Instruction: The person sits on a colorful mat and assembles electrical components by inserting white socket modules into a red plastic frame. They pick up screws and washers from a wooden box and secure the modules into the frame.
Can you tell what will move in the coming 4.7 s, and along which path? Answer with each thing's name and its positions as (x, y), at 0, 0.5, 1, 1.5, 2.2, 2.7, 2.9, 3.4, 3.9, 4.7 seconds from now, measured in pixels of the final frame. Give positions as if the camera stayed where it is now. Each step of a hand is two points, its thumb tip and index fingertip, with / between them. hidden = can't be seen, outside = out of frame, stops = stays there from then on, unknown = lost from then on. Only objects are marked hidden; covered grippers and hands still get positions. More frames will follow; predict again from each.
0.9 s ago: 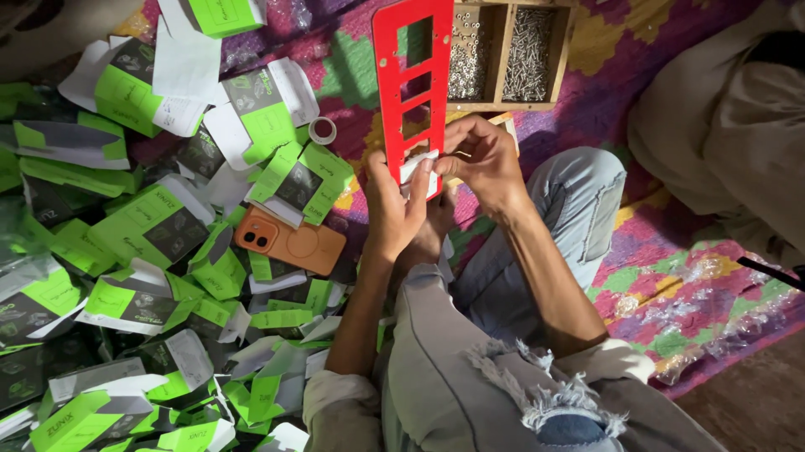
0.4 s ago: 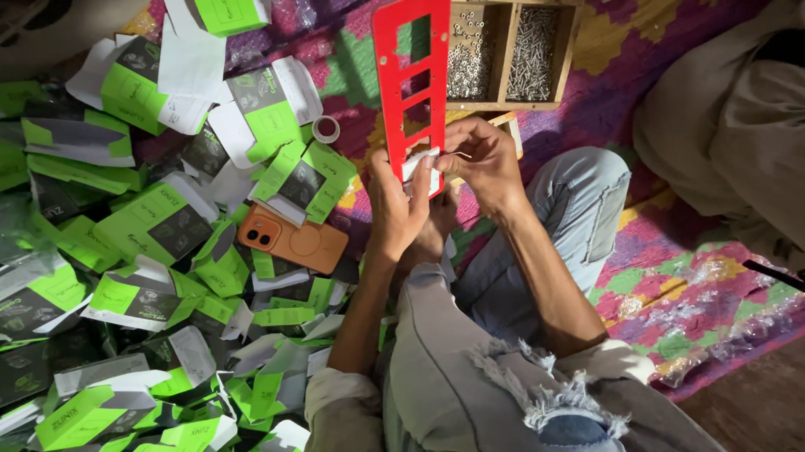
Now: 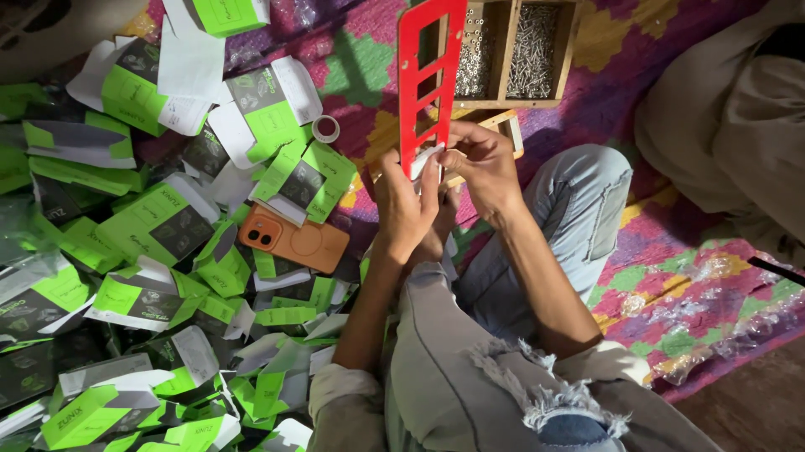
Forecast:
red plastic frame with white socket modules: (428, 88) (436, 87) (435, 87) (404, 86) (370, 99) (373, 103) (370, 104) (371, 103) (382, 98) (391, 97)
small metal screw: hidden hidden hidden hidden hidden hidden hidden (548, 41) (440, 159) hidden
left hand: (436, 163)/(411, 151) (439, 163)/(412, 149) (438, 165)/(412, 154) (427, 158)/(400, 151) (400, 147)/(381, 138) (400, 150)/(382, 141) (398, 150)/(380, 142) (398, 148)/(379, 141) (413, 155)/(390, 148) (423, 158)/(398, 151)
right hand: (440, 156)/(437, 125) (446, 157)/(440, 127) (438, 158)/(433, 129) (436, 154)/(441, 152) (543, 74)/(552, 72) (552, 38)/(543, 18) (545, 35)/(541, 26) (546, 46)/(550, 42) (453, 161)/(450, 151) (441, 159)/(442, 152)

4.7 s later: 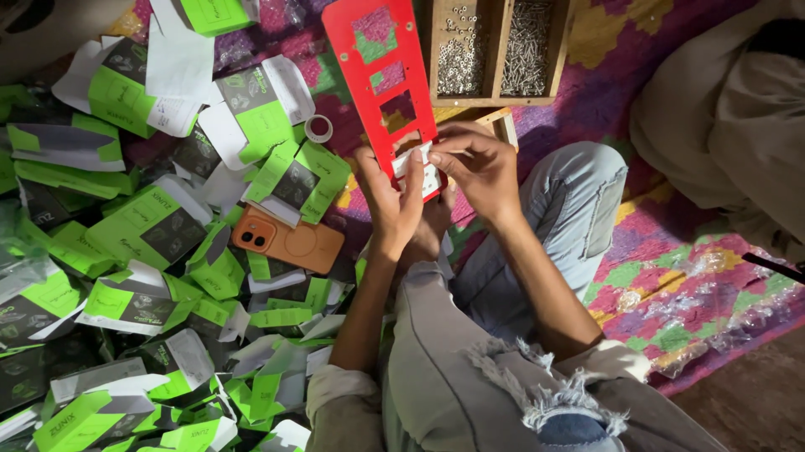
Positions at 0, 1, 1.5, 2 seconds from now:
red plastic frame with white socket modules: (385, 95) (377, 153) (267, 200) (157, 255)
left hand: (417, 156)/(392, 150) (436, 222)/(440, 160) (338, 240)/(240, 186) (202, 283)/(130, 274)
right hand: (436, 158)/(437, 150) (468, 155)/(465, 152) (345, 162)/(340, 140) (307, 273)/(291, 217)

